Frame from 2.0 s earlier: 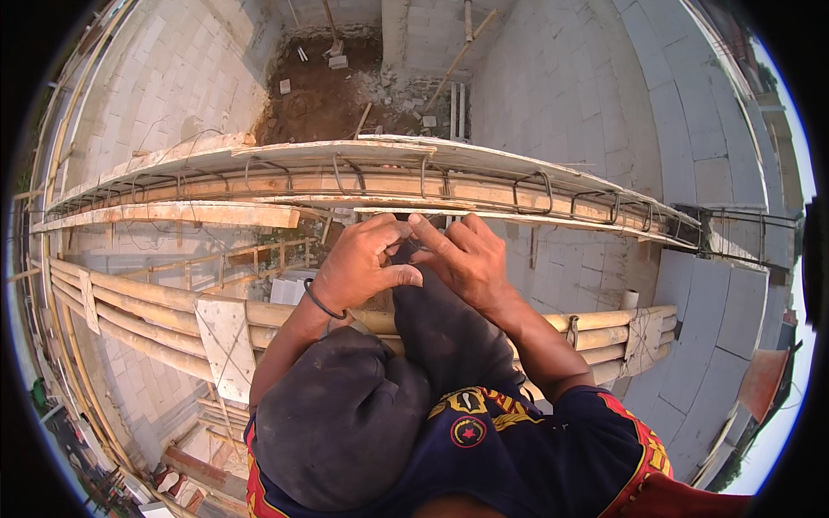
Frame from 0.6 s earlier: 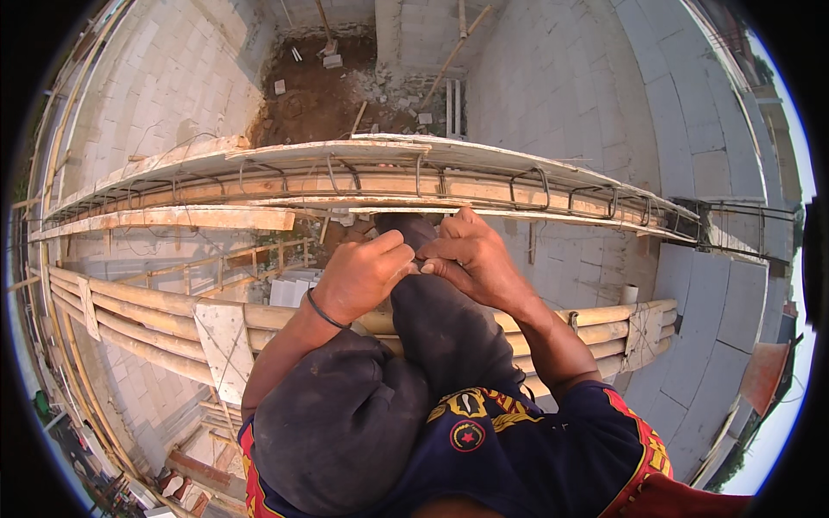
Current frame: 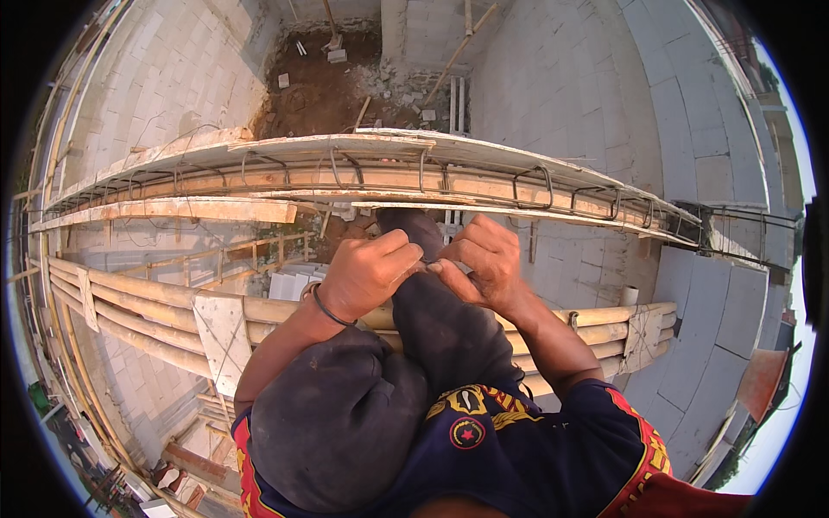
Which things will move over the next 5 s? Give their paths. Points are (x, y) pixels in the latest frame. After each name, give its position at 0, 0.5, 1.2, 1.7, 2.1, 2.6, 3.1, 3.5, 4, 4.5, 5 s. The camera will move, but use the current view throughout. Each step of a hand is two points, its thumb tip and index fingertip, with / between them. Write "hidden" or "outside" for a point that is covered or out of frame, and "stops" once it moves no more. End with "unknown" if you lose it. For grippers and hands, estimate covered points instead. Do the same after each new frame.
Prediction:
left hand: (418, 268)/(413, 257) (412, 261)/(411, 251) (407, 256)/(407, 247) (405, 238)/(410, 247) (410, 259)/(402, 251) (399, 272)/(412, 274) (413, 284)/(400, 273) (415, 266)/(401, 259) (414, 261)/(408, 264) (416, 278)/(421, 272) (427, 286)/(422, 267)
right hand: (438, 260)/(449, 254) (439, 257)/(444, 244) (436, 278)/(441, 271) (432, 277)/(431, 266) (429, 270)/(435, 275) (434, 277)/(436, 285) (433, 268)/(441, 284) (439, 267)/(446, 276) (436, 285)/(442, 281) (440, 265)/(448, 287) (439, 269)/(457, 284)

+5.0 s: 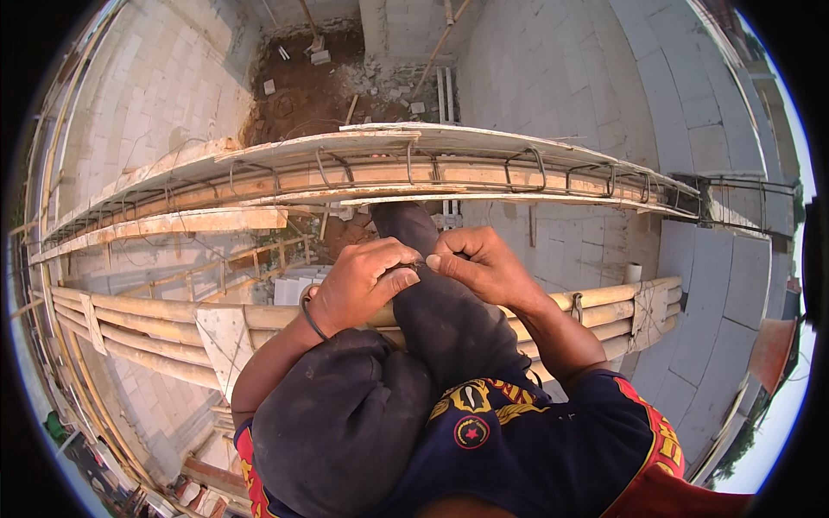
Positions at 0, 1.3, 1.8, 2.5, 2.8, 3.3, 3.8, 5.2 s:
thin metal tie wire: (422, 263) (429, 269) (423, 270) (462, 177) (447, 96) (393, 16) (377, 57) (391, 72)
left hand: (420, 279)/(414, 260) (424, 282)/(418, 271) (414, 277)/(408, 269) (383, 165)/(389, 144) (362, 117)/(367, 92) (337, 262)/(336, 249) (353, 244)/(349, 242) (375, 224)/(374, 228)
right hand: (432, 261)/(452, 275) (427, 260)/(447, 269) (436, 275)/(431, 257) (473, 198)/(472, 179) (459, 116)/(454, 102) (403, 22)/(400, 19) (378, 53)/(379, 57) (410, 64)/(429, 74)

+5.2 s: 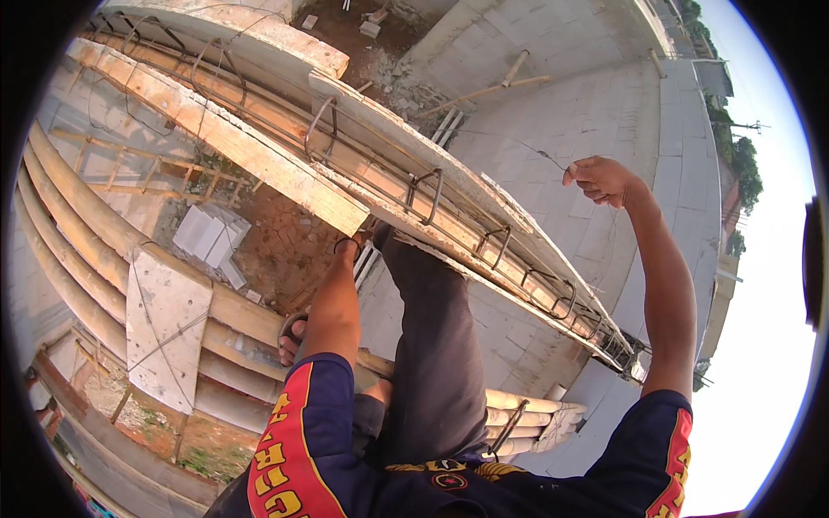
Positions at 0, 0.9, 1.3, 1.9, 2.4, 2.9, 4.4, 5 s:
thin metal tie wire: (541, 153) (551, 169) (560, 190) (511, 213) (468, 253) (489, 249) (468, 266) (466, 276)
left hand: (364, 240)/(359, 242) (371, 246)/(367, 246) (392, 268)/(382, 266) (409, 272)/(387, 274) (410, 271)/(407, 280) (444, 273)/(417, 272) (454, 260)/(457, 274) (446, 273)/(447, 278)
right hand: (568, 167)/(568, 185) (576, 196)/(565, 191) (584, 216)/(573, 219) (566, 270)/(545, 250) (496, 312)/(491, 291) (521, 266)/(519, 257) (456, 315)/(460, 303) (475, 281)/(477, 291)

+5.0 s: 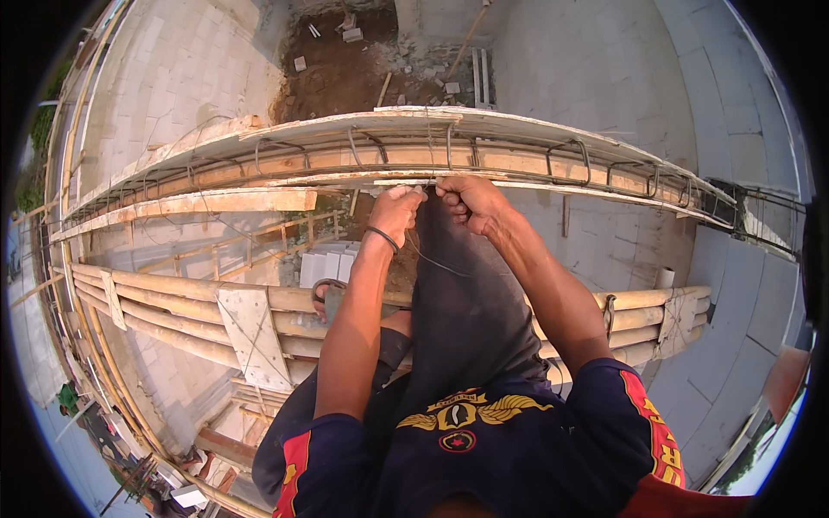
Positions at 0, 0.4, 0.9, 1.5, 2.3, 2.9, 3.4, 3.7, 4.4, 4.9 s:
long-handled steel pincer pliers: (609, 316) (609, 316) (609, 316) (609, 316) (609, 316) (609, 316) (609, 316) (609, 316) (544, 249) (518, 243)
left hand: (419, 192)/(425, 196) (454, 175)/(448, 187) (350, 180)/(349, 165) (351, 178)/(351, 164) (345, 177)/(343, 167) (393, 191)/(394, 143) (397, 178)/(405, 156) (392, 178)/(399, 152) (392, 171)/(401, 109) (397, 171)/(412, 110)
right hand: (437, 185)/(441, 194) (420, 200)/(420, 206) (490, 166)/(491, 162) (497, 171)/(501, 171) (496, 169)/(502, 169) (487, 185)/(491, 171) (547, 217)/(563, 199) (584, 338)/(611, 324) (546, 264)/(549, 257) (494, 235)/(507, 215)

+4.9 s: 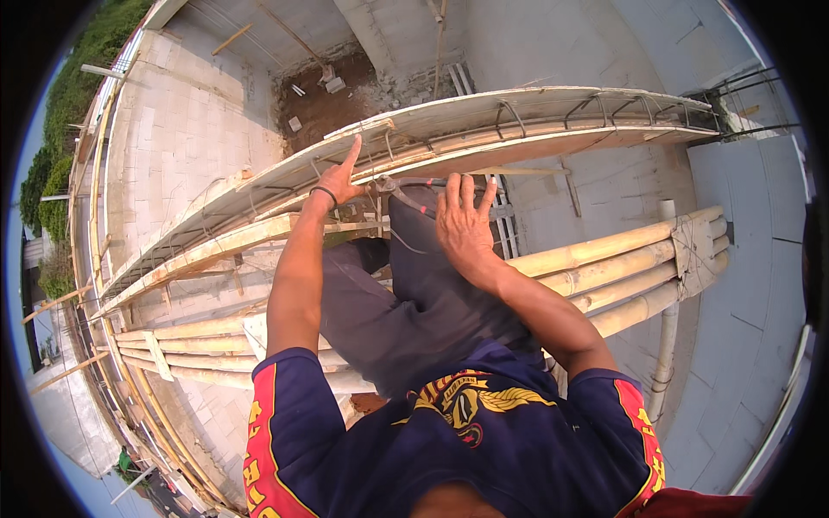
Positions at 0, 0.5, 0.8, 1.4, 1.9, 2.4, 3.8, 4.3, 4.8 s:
long-handled steel pincer pliers: (420, 194) (375, 209) (369, 215) (360, 232) (358, 240) (369, 238) (383, 231) (379, 233) (389, 223)
left hand: (365, 189)/(358, 135) (368, 183)/(387, 144) (372, 178)/(391, 144) (380, 181)/(390, 140) (367, 184)/(353, 181) (397, 195)/(405, 198) (406, 183)/(418, 186) (393, 188)/(414, 189) (397, 188)/(419, 194)
right hand: (445, 212)/(452, 191) (427, 219)/(436, 189) (413, 226)/(427, 202) (405, 238)/(405, 231) (405, 216)/(389, 230) (412, 241)/(409, 253) (436, 225)/(441, 232) (414, 229)/(421, 245) (421, 247)/(435, 243)

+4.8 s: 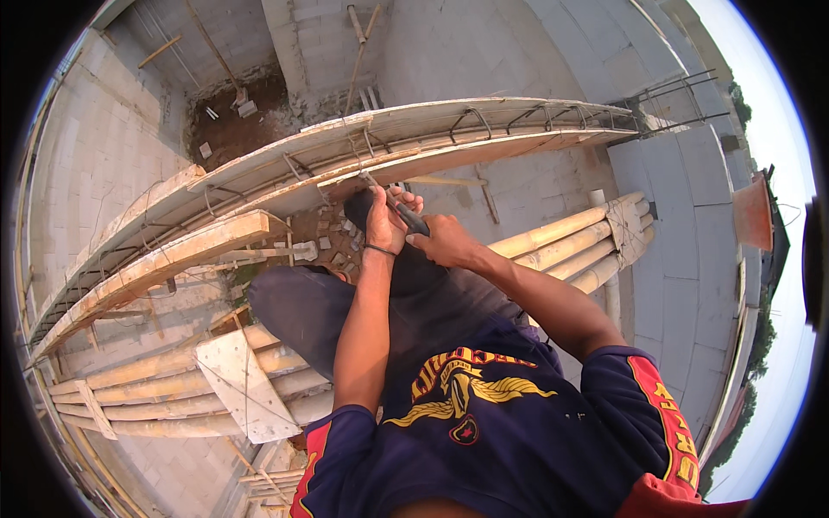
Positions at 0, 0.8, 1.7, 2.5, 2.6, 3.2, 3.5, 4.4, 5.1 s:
long-handled steel pincer pliers: (398, 206) (398, 211) (399, 192) (404, 178) (403, 179) (403, 209) (400, 209) (405, 200) (406, 198)
left hand: (378, 183)/(397, 189) (363, 204)/(376, 213) (352, 187)/(356, 140) (350, 183)/(357, 153) stops
right hand: (409, 239)/(418, 236) (416, 221)/(413, 235) (433, 213)/(430, 185) (439, 191)/(440, 168) (438, 191)/(440, 167) (412, 216)/(420, 233) (409, 224)/(418, 235) (423, 224)/(435, 223) (436, 195)/(427, 223)

